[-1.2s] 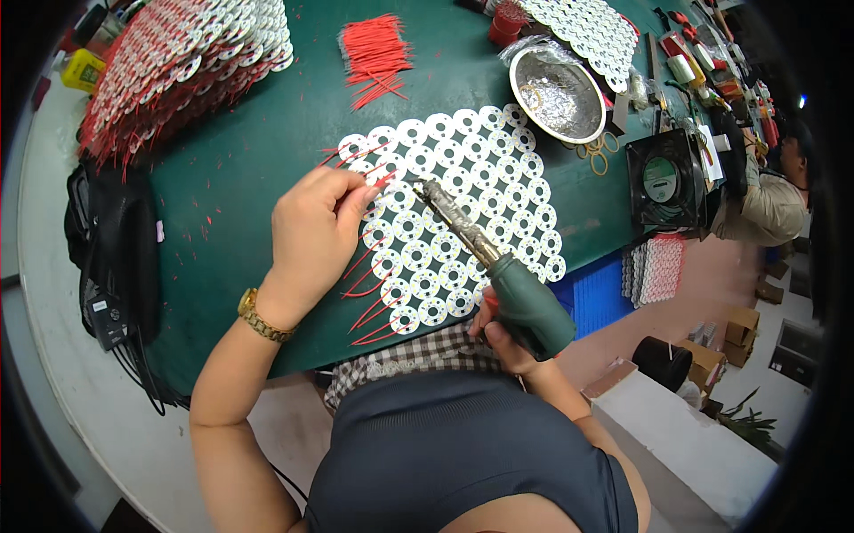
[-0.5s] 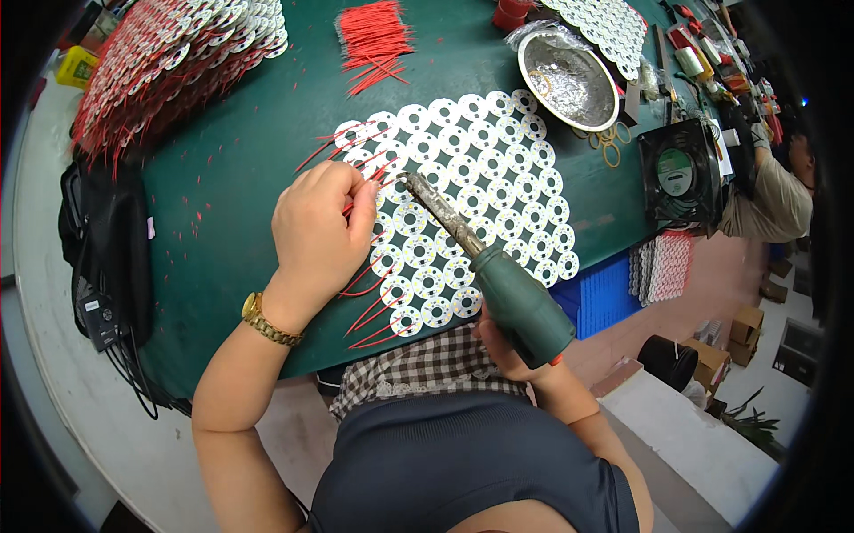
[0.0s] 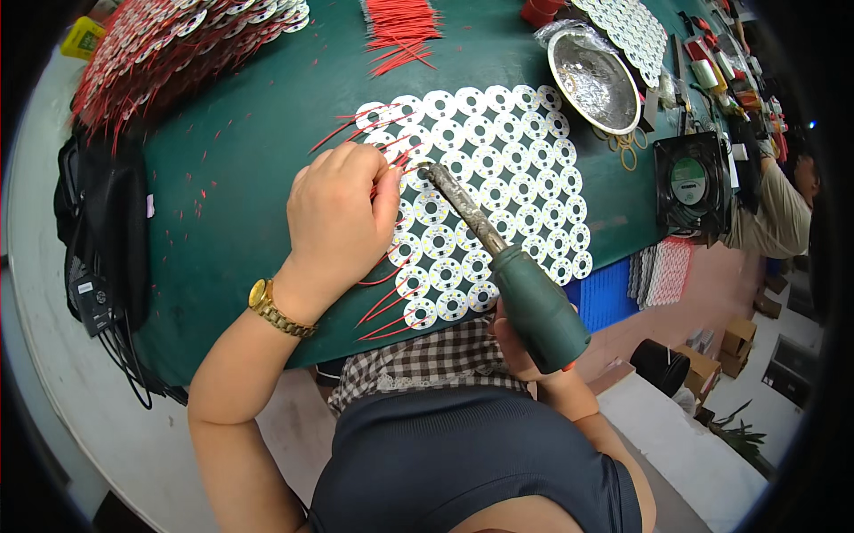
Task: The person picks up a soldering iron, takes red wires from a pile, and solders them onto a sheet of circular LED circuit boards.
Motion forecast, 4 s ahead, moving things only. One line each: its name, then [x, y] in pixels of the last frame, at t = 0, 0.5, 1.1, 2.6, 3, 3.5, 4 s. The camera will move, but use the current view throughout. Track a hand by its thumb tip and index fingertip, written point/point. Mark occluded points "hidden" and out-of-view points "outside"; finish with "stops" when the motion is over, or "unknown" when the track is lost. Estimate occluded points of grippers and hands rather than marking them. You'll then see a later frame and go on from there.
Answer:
green-handled soldering iron: [510, 264] [520, 265] [541, 283] [531, 287] [519, 289] [530, 303] [512, 304]
short red wire: [399, 176] [402, 174] [405, 175] [419, 187] [371, 200] hidden hidden
short red wire: hidden hidden hidden hidden [349, 172] [414, 199] [411, 209]
left hand: [392, 169]/[377, 178] [394, 173]/[379, 185] [405, 179]/[389, 189] [410, 194]/[396, 196] [328, 177]/[310, 189] [406, 205]/[388, 213] [402, 212]/[382, 223]
right hand: [489, 329]/[491, 305] [496, 331]/[498, 308] [502, 336]/[512, 296] [499, 328]/[500, 305] [494, 320]/[499, 304] [497, 347]/[504, 314] [491, 351]/[500, 316]

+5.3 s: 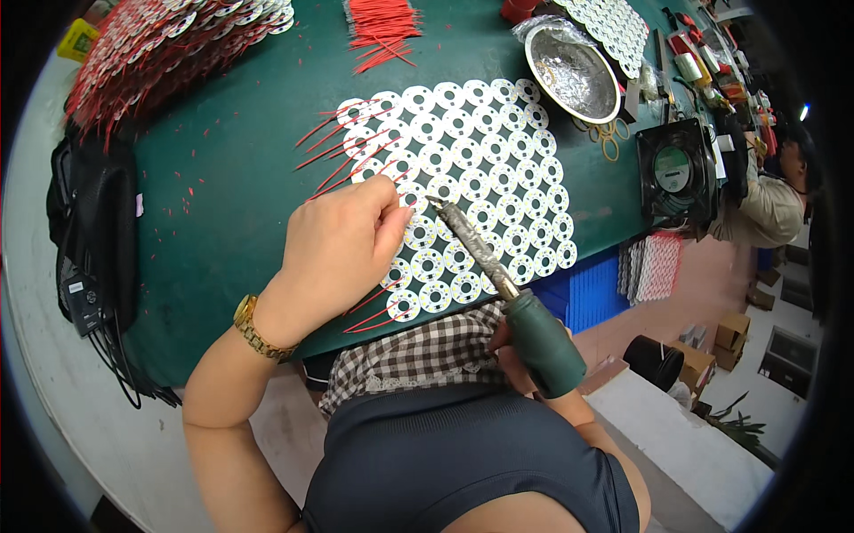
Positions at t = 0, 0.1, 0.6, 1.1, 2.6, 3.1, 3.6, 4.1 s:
green-handled soldering iron: [520, 305] [513, 309] [502, 310] [532, 307] [596, 258] [659, 199] [585, 236] [560, 240]
short red wire: [407, 209] [407, 209] [407, 209] [409, 208] hidden [369, 231] stops
left hand: [401, 211]/[382, 220] [401, 211]/[381, 220] [403, 214]/[380, 222] [404, 215]/[384, 222] [385, 234]/[398, 201] [371, 106]/[380, 85] [368, 67]/[354, 62] [349, 76]/[353, 71]
right hand: [501, 342]/[502, 336] [499, 343]/[498, 337] [485, 352]/[488, 328] [501, 351]/[500, 320] [551, 297]/[554, 274] [600, 237]/[619, 209] [547, 286]/[565, 249] [529, 295]/[545, 259]

